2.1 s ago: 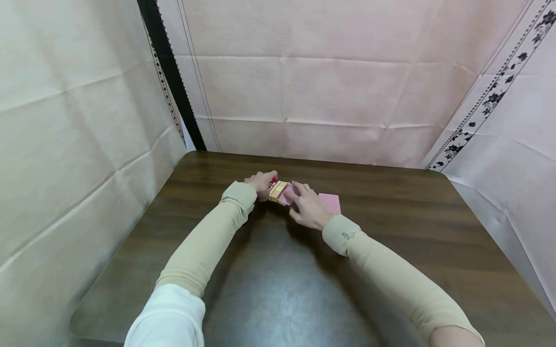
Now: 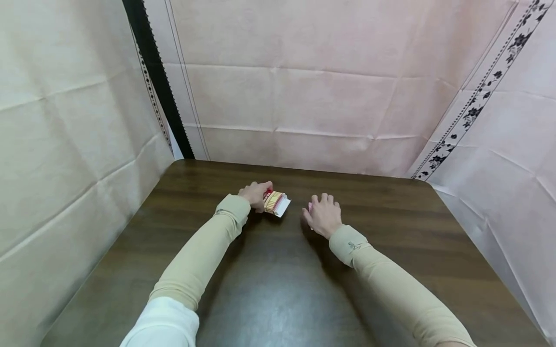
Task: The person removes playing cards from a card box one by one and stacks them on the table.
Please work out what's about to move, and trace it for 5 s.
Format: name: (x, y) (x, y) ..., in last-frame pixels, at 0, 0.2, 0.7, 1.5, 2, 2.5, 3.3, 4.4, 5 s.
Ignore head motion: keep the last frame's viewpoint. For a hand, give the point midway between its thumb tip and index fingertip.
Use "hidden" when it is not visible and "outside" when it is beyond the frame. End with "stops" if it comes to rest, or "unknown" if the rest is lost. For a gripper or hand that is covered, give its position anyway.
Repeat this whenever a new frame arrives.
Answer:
pink-backed playing card: hidden hidden hidden (282, 209) (295, 203) (315, 203) (315, 211) (322, 214) (322, 214)
right hand: (305, 206) (290, 205) (273, 218) (279, 211) (293, 206) (312, 205) (311, 213) (286, 208) (281, 216)

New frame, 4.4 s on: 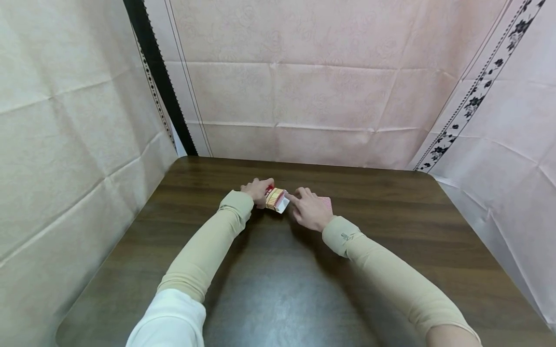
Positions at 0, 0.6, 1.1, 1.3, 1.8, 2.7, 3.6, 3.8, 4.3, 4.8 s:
pink-backed playing card: hidden hidden hidden (288, 199) (284, 204) (286, 204) (317, 199) (315, 202) (320, 205) (320, 205)
right hand: (288, 201) (283, 209) (285, 210) (285, 210) (280, 208) (288, 209) (315, 202) (316, 204) (314, 204) (286, 203)

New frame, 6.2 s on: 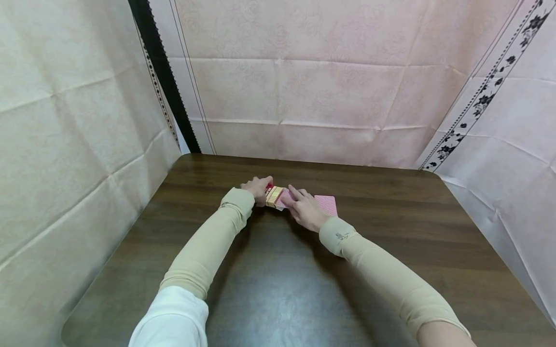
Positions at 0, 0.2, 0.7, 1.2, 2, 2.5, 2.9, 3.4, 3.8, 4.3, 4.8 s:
pink-backed playing card: (283, 200) (284, 200) (285, 201) (295, 198) (321, 201) (321, 202) (321, 203) (322, 203) (329, 205) stops
right hand: (282, 204) (282, 205) (284, 204) (297, 201) (319, 203) (319, 205) (319, 206) (319, 205) (316, 200) (285, 200) (281, 207)

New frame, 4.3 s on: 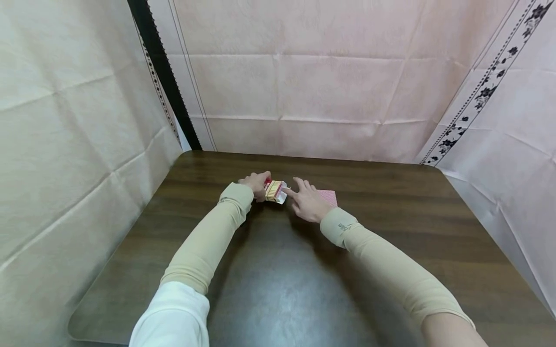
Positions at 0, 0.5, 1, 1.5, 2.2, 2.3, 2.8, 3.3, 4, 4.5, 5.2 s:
pink-backed playing card: hidden hidden (284, 192) (285, 196) (288, 194) (291, 193) (315, 190) (321, 195) (325, 197) stops
right hand: (286, 195) (281, 202) (281, 198) (280, 199) (290, 198) (293, 198) (314, 194) (321, 197) (308, 192) (283, 199) (283, 200)

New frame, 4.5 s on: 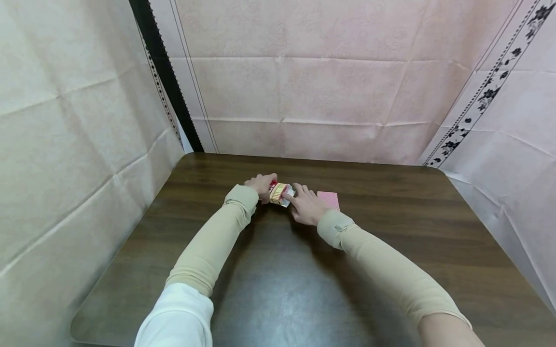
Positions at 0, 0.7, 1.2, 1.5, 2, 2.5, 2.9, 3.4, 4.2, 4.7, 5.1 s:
pink-backed playing card: hidden (286, 195) (286, 198) (286, 196) (296, 194) (314, 192) (322, 193) (322, 198) (326, 200) stops
right hand: (285, 201) (285, 202) (281, 201) (285, 201) (297, 199) (314, 198) (320, 198) (321, 201) (302, 194) (283, 201) (283, 202)

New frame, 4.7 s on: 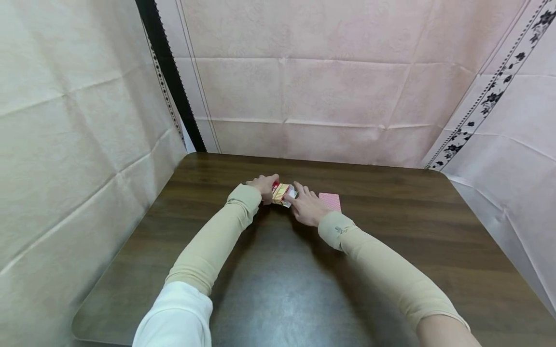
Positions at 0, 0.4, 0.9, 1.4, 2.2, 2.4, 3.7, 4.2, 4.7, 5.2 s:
pink-backed playing card: hidden (289, 194) (286, 197) (290, 196) (308, 192) (317, 192) (331, 203) stops
right hand: (285, 202) (285, 203) (282, 201) (289, 201) (308, 198) (315, 198) (290, 200) (286, 198) (287, 202) (284, 197)

